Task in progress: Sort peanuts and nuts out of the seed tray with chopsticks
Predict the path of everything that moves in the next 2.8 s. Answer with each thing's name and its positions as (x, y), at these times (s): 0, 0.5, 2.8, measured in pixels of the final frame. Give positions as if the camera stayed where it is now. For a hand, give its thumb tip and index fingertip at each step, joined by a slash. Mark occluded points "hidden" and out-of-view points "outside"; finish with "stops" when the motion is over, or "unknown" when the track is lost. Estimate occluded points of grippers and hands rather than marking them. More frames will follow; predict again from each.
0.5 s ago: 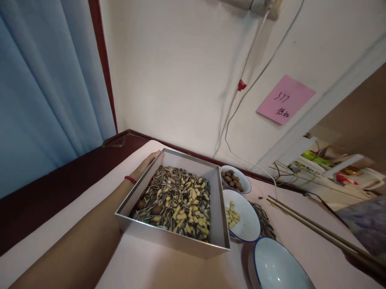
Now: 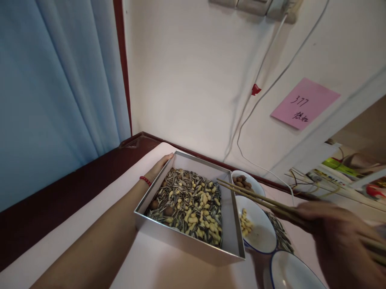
pair of wooden chopsticks: hidden (233, 182) (238, 194)

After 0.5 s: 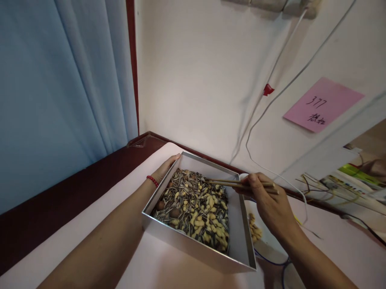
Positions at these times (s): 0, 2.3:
pair of wooden chopsticks: (243, 185) (249, 200)
right hand: (250, 176)/(242, 183) (252, 195)/(247, 204)

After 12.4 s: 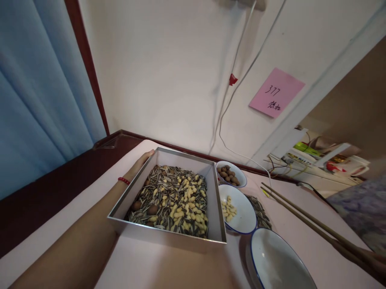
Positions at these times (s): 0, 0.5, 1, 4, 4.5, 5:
pair of wooden chopsticks: hidden (240, 211) (207, 198) hidden hidden (211, 201)

